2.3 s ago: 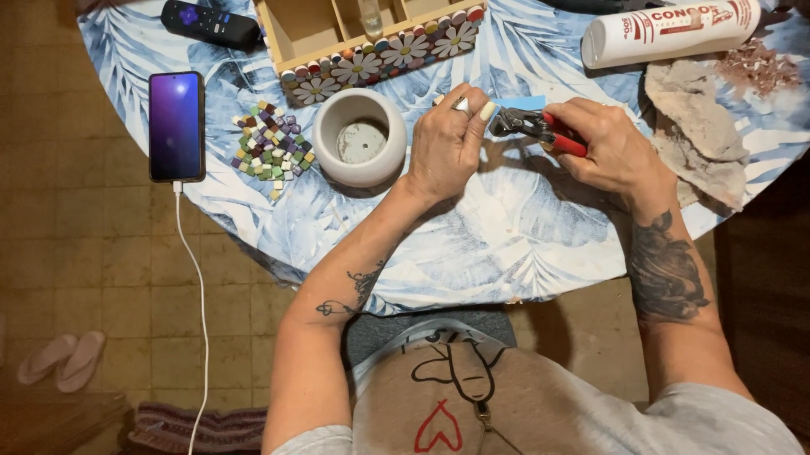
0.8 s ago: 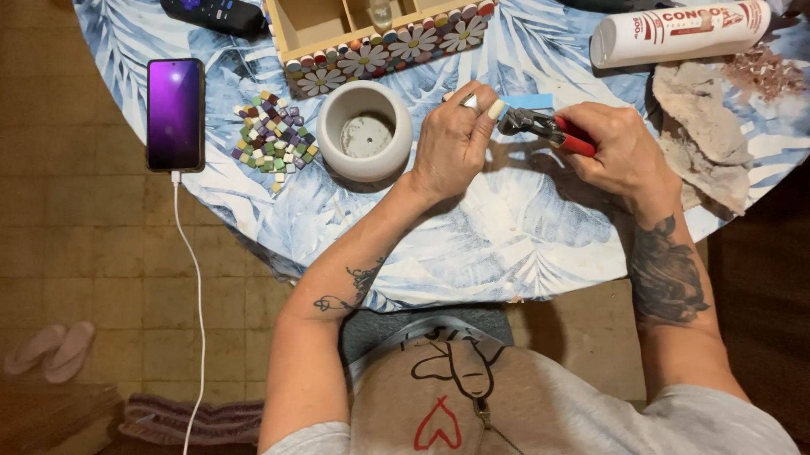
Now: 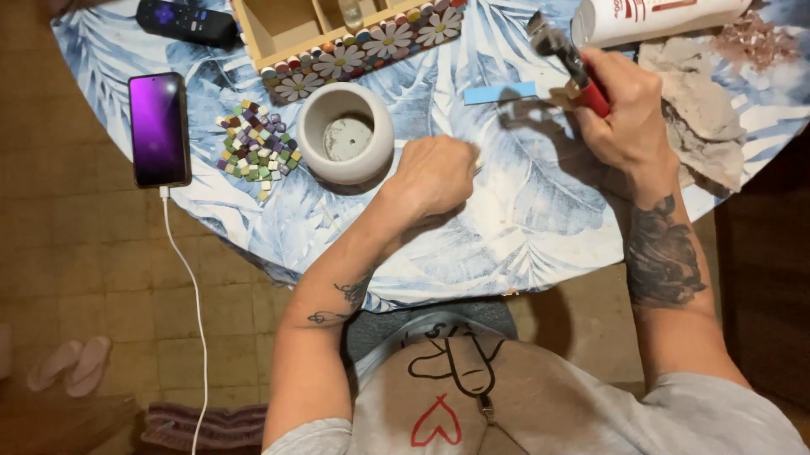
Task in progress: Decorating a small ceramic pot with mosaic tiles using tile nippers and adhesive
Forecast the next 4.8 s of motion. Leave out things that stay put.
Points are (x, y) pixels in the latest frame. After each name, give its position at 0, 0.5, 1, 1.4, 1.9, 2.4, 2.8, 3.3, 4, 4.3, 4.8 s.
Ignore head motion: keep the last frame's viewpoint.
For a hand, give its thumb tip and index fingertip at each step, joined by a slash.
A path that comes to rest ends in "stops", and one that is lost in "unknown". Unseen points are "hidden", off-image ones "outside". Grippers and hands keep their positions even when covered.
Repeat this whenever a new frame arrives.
red-handled tile nippers: (572, 66) (606, 50) (615, 86) (599, 110) (595, 113) (595, 111) (645, 78) (603, 30) (529, 86) (525, 90) (526, 93)
long blue tile strip: (500, 92) (520, 91) (530, 110) (525, 127) (520, 131) (514, 128) (516, 75) (485, 100) stops
small blue tile piece: hidden hidden hidden hidden hidden (536, 156) (536, 156) (512, 125) (473, 75) (467, 80) (469, 83)
left hand: (459, 168)/(455, 176) (496, 100)/(504, 64) (511, 111)/(527, 101) (514, 122)/(523, 121) (518, 128)/(523, 124) (512, 123)/(520, 124) (528, 124)/(538, 117) (534, 138)/(541, 133) (461, 72)/(463, 63) (463, 75)/(464, 72) (463, 76)/(465, 78)
right hand: (573, 87)/(572, 64) (590, 80)/(589, 68) (640, 102)/(638, 69) (651, 126)/(620, 83) (651, 128)/(619, 95) (627, 120)/(638, 122) (662, 113)/(661, 102) (597, 45)/(586, 38) (546, 108)/(543, 79) (539, 110)/(533, 82) (537, 113)/(528, 84)

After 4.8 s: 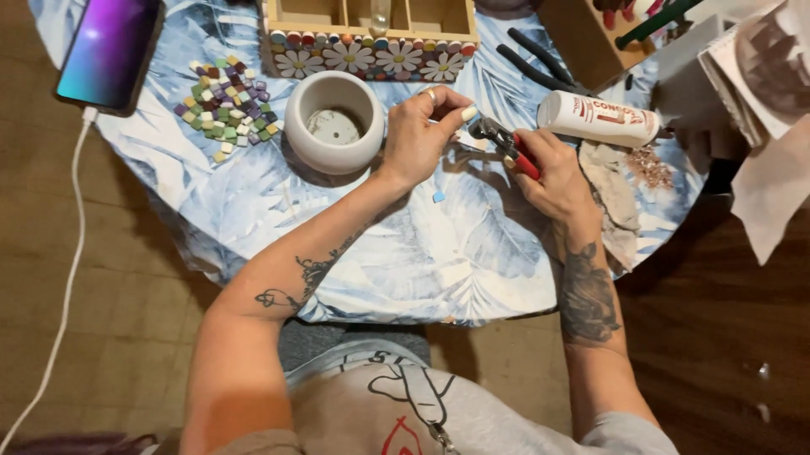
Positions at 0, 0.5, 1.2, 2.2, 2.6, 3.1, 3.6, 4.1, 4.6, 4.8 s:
right hand: (513, 164)/(510, 138) (516, 168)/(512, 145) (516, 170)/(511, 141) (519, 170)/(513, 140) (529, 175)/(521, 158) (521, 172)/(514, 141) (516, 168)/(513, 140) (517, 164)/(514, 145) (511, 167)/(511, 142) (520, 172)/(514, 145)

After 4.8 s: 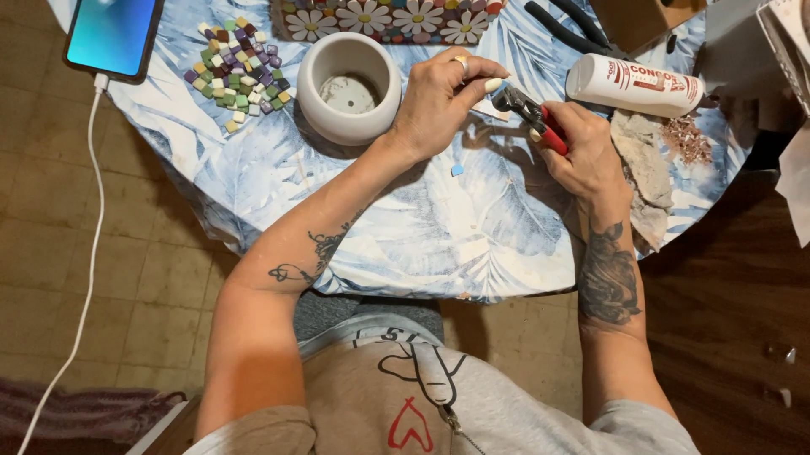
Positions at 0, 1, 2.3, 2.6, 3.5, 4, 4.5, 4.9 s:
left hand: (495, 80)/(505, 76) (489, 85)/(473, 107) (496, 92)/(464, 126) (493, 89)/(475, 115) (499, 97)/(479, 114) (499, 95)/(484, 114) (496, 96)/(484, 112) (499, 95)/(477, 122)
right hand: (546, 143)/(541, 113) (558, 144)/(549, 130) (542, 142)/(541, 116) (558, 151)/(553, 133) (546, 145)/(543, 110) (558, 154)/(547, 117) stops

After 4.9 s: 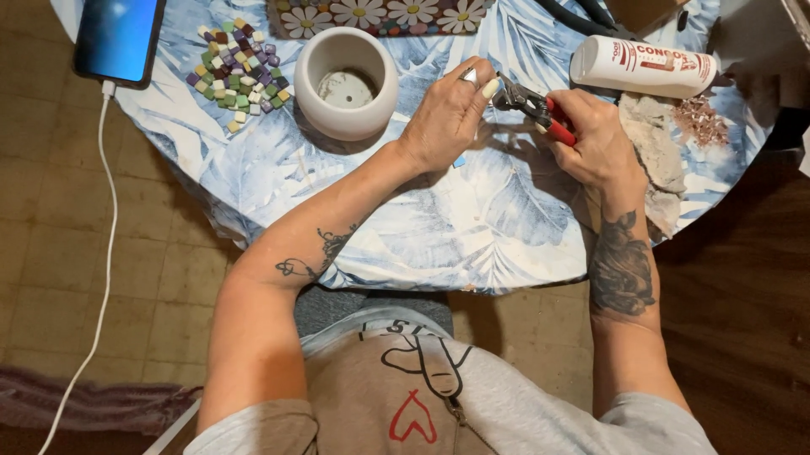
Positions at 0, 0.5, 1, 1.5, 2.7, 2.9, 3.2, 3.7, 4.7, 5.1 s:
small blue tile piece: (497, 81) (501, 90) (504, 96) (504, 98) (506, 89) (506, 90) (503, 92) (500, 96) (504, 106) (506, 102)
left hand: (493, 82)/(474, 111) (495, 88)/(481, 103) (499, 93)/(479, 109) (499, 96)/(482, 112) (498, 87)/(490, 103) (499, 87)/(490, 105) (496, 88)/(483, 109) (494, 92)/(482, 108) (501, 98)/(480, 117) (503, 98)/(484, 116)
right hand: (562, 137)/(549, 102) (555, 138)/(548, 101) (557, 141)/(548, 104) (555, 142)/(550, 109) (555, 136)/(550, 104) (560, 139)/(553, 107) (566, 141)/(555, 106) (560, 140)/(551, 100) (567, 141)/(558, 121) (563, 141)/(555, 109)

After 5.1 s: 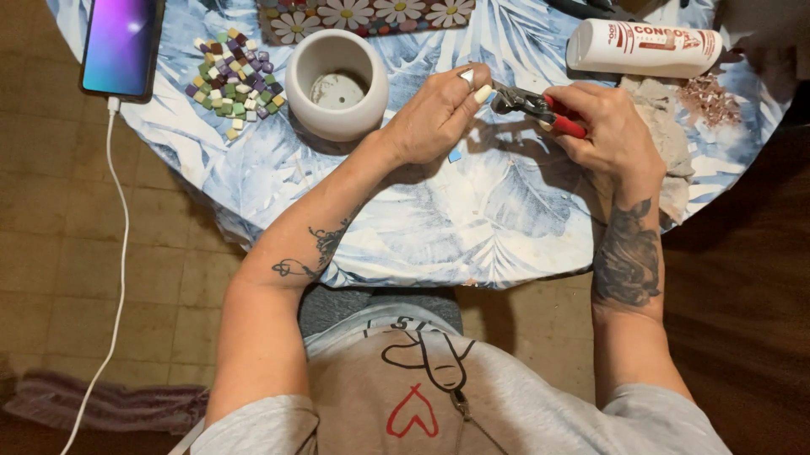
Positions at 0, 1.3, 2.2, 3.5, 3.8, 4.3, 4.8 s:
red-handled tile nippers: (539, 107) (537, 106) (537, 105) (564, 66) stops
small blue tile piece: (491, 91) (489, 88) (490, 87) (487, 79) (484, 73) (479, 72) (479, 77)
left hand: (486, 87)/(470, 107) (486, 88)/(468, 106) (486, 82)/(470, 104) (473, 106)/(499, 69) (480, 83)/(495, 59) (469, 83)/(489, 55) (481, 82)/(493, 60)
right hand: (558, 127)/(548, 96) (552, 128)/(546, 93) (553, 123)/(548, 101) (572, 106)/(568, 72) (571, 105)/(568, 74) (578, 101)/(569, 78) (540, 92)/(560, 73)

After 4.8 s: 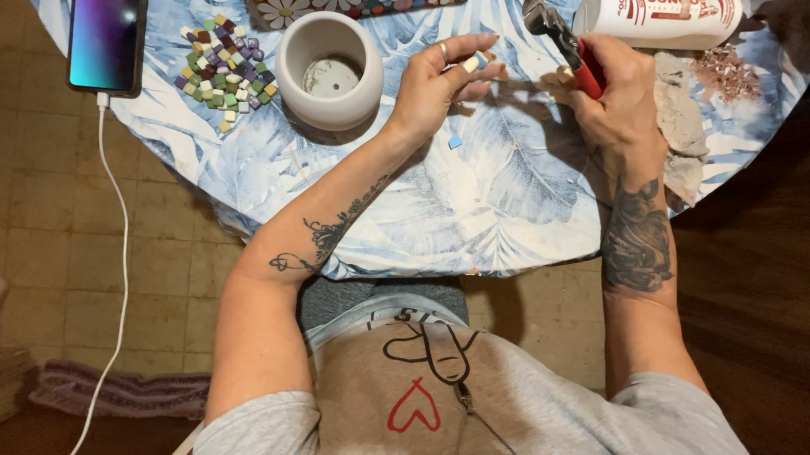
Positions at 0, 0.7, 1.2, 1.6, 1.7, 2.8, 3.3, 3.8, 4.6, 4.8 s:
red-handled tile nippers: (570, 47) (540, 102) (551, 71) (543, 81) (536, 86) stops
small blue tile piece: (480, 59) (501, 102) (500, 62) (501, 56) (501, 63) stops
left hand: (482, 64)/(494, 40) (499, 96)/(502, 79) (499, 63)/(474, 88) (496, 52)/(471, 79) (495, 55)/(478, 82) (498, 57)/(480, 82) (496, 60)/(474, 89) (495, 60)/(474, 86) (495, 60)/(476, 83) (493, 61)/(479, 81)
right hand: (546, 72)/(566, 51) (520, 106)/(531, 82) (570, 96)/(559, 75) (568, 105)/(558, 80) (562, 106)/(554, 77) (558, 114)/(547, 79) (561, 113)/(554, 96) (554, 115)/(545, 71) (559, 116)/(547, 81) (560, 113)/(552, 88)

